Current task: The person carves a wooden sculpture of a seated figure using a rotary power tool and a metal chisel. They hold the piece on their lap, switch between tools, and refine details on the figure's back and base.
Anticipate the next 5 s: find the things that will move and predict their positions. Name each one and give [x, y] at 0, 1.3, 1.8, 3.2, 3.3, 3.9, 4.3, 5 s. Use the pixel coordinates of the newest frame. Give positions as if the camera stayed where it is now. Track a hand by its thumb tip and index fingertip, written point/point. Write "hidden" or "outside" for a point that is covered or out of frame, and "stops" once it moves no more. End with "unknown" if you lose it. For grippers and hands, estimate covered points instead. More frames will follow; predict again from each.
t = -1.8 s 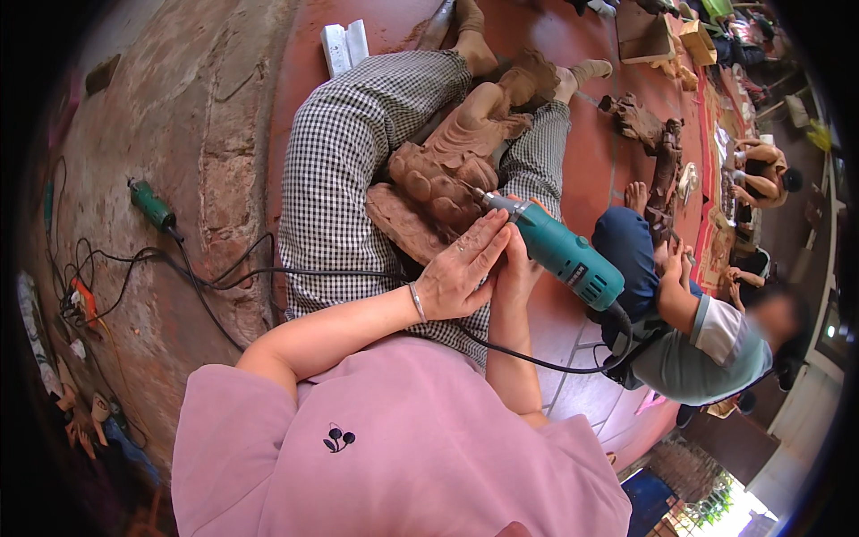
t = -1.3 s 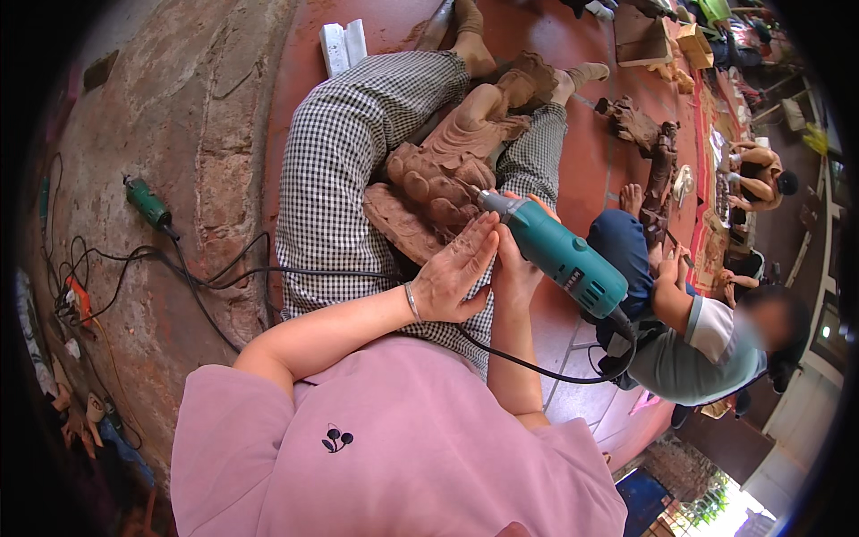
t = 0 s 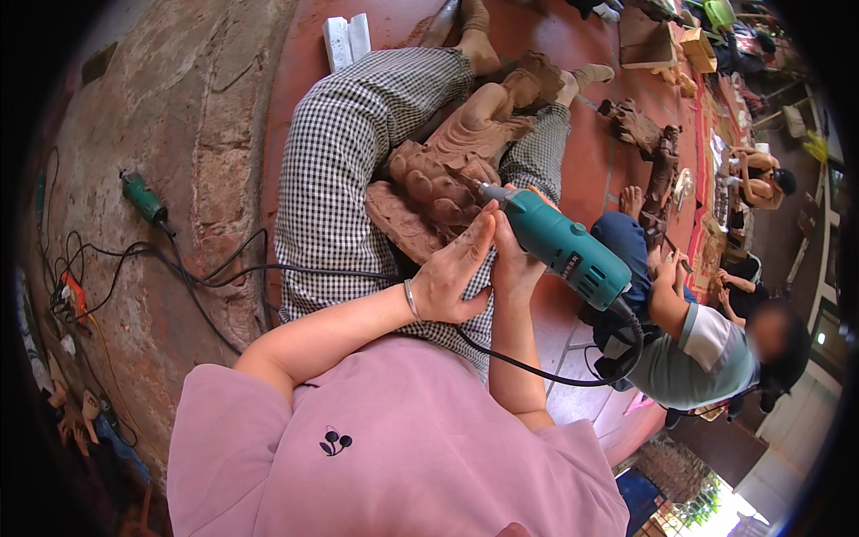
teal rotary power tool: [560, 246] [567, 242] [573, 240] [582, 237] stops
left hand: [485, 286]/[489, 209] [484, 285]/[495, 213] [491, 286]/[515, 217] [495, 276]/[529, 215] [495, 275]/[530, 214] [496, 269]/[530, 214] [496, 268]/[533, 220] [498, 269]/[537, 221]
right hand: [491, 213]/[531, 190] [499, 214]/[532, 192] [517, 217]/[536, 193] [529, 218]/[542, 195] [529, 217]/[542, 194] [530, 214]/[543, 190] [537, 219]/[537, 198] [541, 219]/[540, 201]

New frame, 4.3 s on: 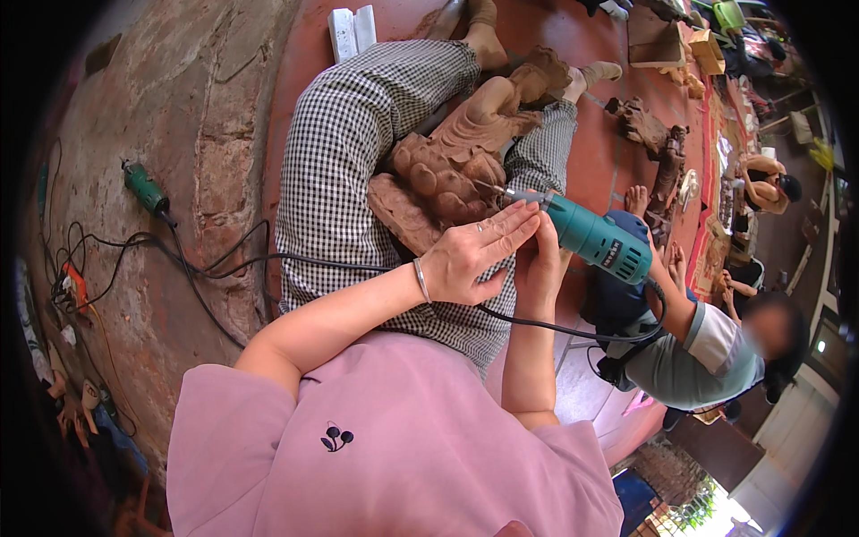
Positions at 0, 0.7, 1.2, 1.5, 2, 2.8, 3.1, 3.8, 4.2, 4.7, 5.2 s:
teal rotary power tool: [588, 235] [591, 235] [595, 222] [596, 227] [583, 250] [505, 228] [510, 229] [370, 158] [34, 269] [119, 219] [130, 202]
wooden seated figure sculpture: [460, 150] [460, 150] [460, 150] [460, 150] [460, 150] [460, 150] [460, 150] [460, 150] [460, 150] [463, 158] [480, 162]
left hand: [500, 264]/[538, 216] [501, 265]/[542, 217] [504, 264]/[537, 199] [504, 266]/[533, 200] [503, 255]/[522, 193] [474, 311]/[490, 188] [479, 325]/[518, 214] [364, 253]/[327, 98] unknown
right hand: [542, 216]/[542, 193] [546, 216]/[546, 197] [541, 200]/[548, 180] [538, 199]/[550, 177] [522, 201]/[568, 184] [518, 182]/[544, 148] [514, 178]/[544, 141] [434, 123]/[429, 70] [473, 144]/[488, 105] [483, 161]/[497, 137] [514, 183]/[518, 167]

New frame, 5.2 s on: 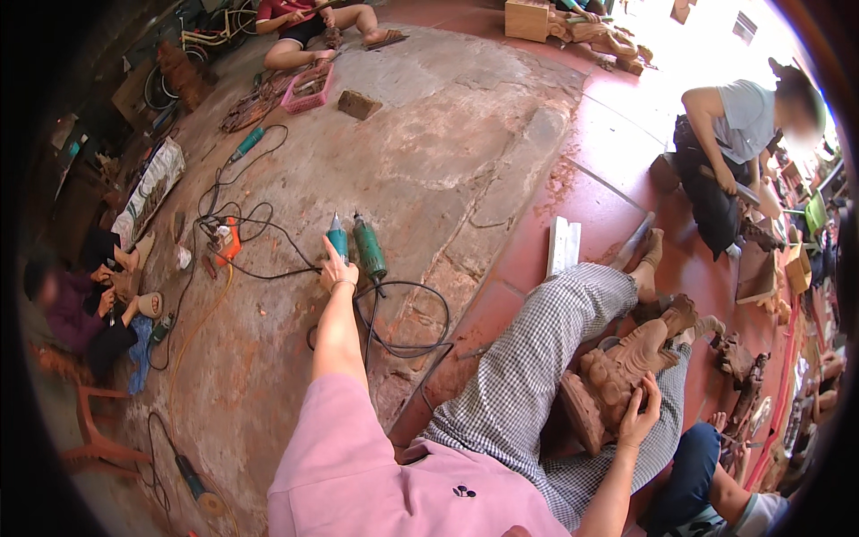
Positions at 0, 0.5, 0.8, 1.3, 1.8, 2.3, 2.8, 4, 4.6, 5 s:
teal rotary power tool: [337, 244] [340, 249] [350, 257] stops
white folded tool case: [564, 247] [564, 247] [564, 247] [557, 247] [546, 253] [541, 252] [543, 249] [533, 244] [540, 240] [545, 241]
left hand: [347, 265]/[320, 233] [350, 269]/[320, 239] [423, 227]/[417, 197] [549, 268]/[549, 260] [529, 262]/[522, 243] [519, 262]/[516, 249] [536, 274]/[539, 257] [576, 306]/[580, 295] [552, 279]/[547, 265] [550, 284]/[554, 269]
right hand: [638, 389]/[644, 378] [634, 394]/[640, 384] [633, 394]/[639, 384] [631, 397]/[636, 388] [635, 400]/[637, 391] stops

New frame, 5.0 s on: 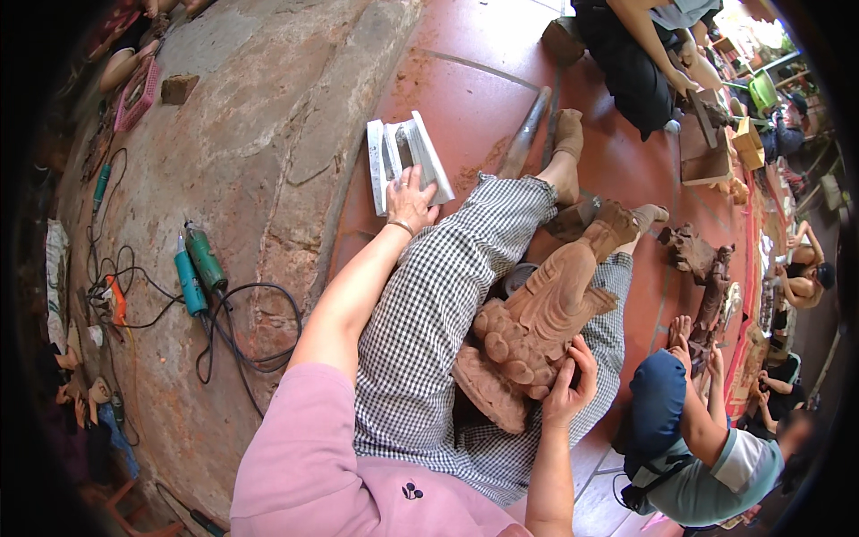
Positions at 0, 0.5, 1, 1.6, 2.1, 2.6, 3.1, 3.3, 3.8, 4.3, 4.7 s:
wooden seated figure sculpture: [540, 315] [537, 315] [543, 316] [548, 325] [553, 331] [562, 336] [564, 318] [567, 319] [566, 314] [614, 331] [556, 317]
white folded tool case: [408, 160] [390, 166] [403, 160] [415, 173] stops
flat metal chisel blade: hidden [388, 152] hidden hidden hidden hidden [477, 288] [624, 297] [696, 351] [750, 439] [660, 431]
left hand: [433, 207]/[432, 187] [391, 179]/[371, 165] [416, 182]/[414, 169] [304, 288]/[309, 282] [336, 286]/[338, 280] [416, 244]/[414, 239] [420, 236]/[415, 232] [451, 248]/[451, 241] [526, 352]/[531, 338] [546, 377]/[552, 368] [491, 325]/[478, 325]
right hand: [568, 359]/[569, 349] [566, 360]/[568, 348] [557, 359]/[563, 349] [559, 341]/[570, 334] [565, 346]/[571, 340] [553, 348]/[562, 340] [548, 347]/[557, 339] [548, 356]/[558, 347] [545, 366]/[561, 352] [594, 380]/[584, 353] [625, 382]/[630, 377]

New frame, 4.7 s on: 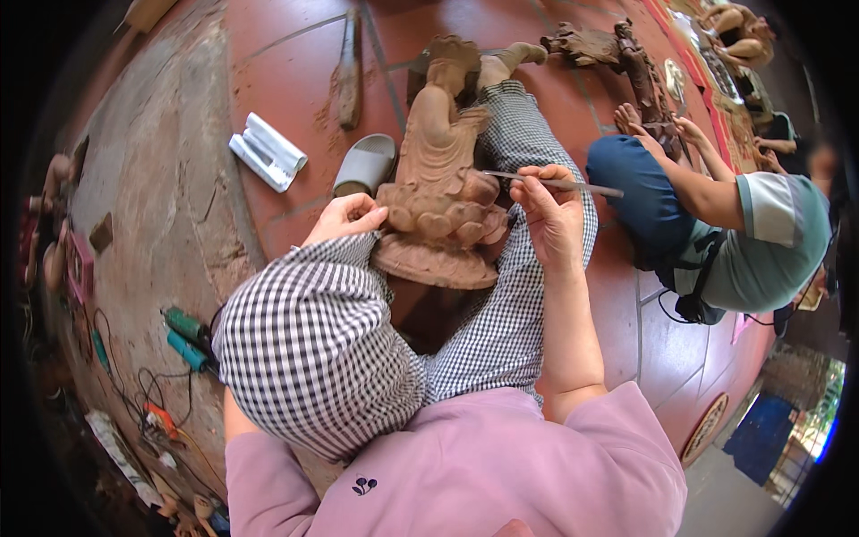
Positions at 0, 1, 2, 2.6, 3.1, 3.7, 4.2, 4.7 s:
wooden seated figure sculpture: [440, 168] [445, 172] [452, 191] [452, 199] [451, 201] [446, 192] [446, 193] [440, 187]
flat metal chisel blade: [553, 183] [521, 188] [513, 188] [515, 174] [520, 159] [528, 165] [524, 169] [532, 195]
left hand: [381, 211]/[376, 219] [389, 227]/[382, 227] [380, 187]/[385, 195] [387, 190]/[383, 197] [386, 189]/[382, 196] [391, 193]/[407, 190] [402, 189]/[413, 193] [391, 195]/[404, 183]
right hand: [533, 176]/[539, 169] [473, 183]/[481, 183] [501, 189]/[486, 179] [459, 186]/[474, 177] [460, 179]/[470, 182] [478, 178]/[482, 175] [502, 166]/[491, 165] [474, 192]/[482, 205]

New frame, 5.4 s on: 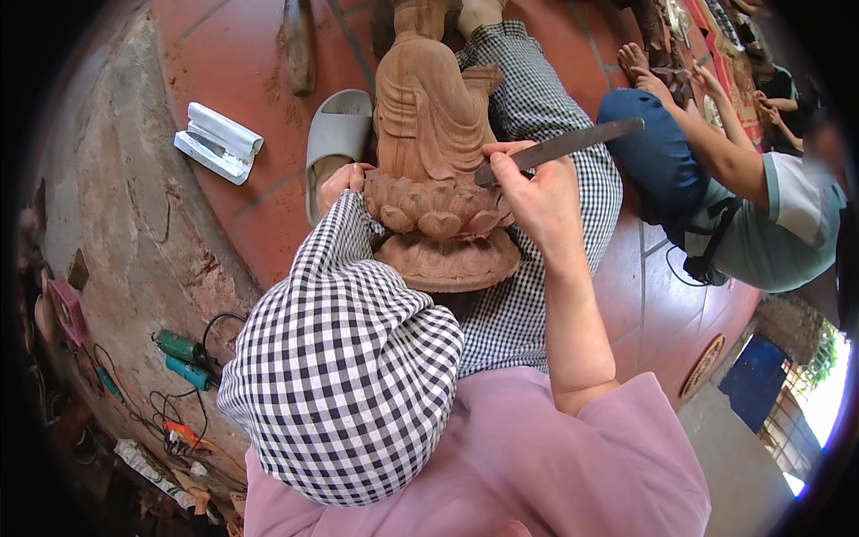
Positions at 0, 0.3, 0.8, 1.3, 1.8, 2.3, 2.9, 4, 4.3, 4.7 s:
flat metal chisel blade: [561, 146] [560, 148] [549, 153] [562, 134] [553, 141] [555, 133] [551, 133] [554, 149] [550, 148] [545, 141]

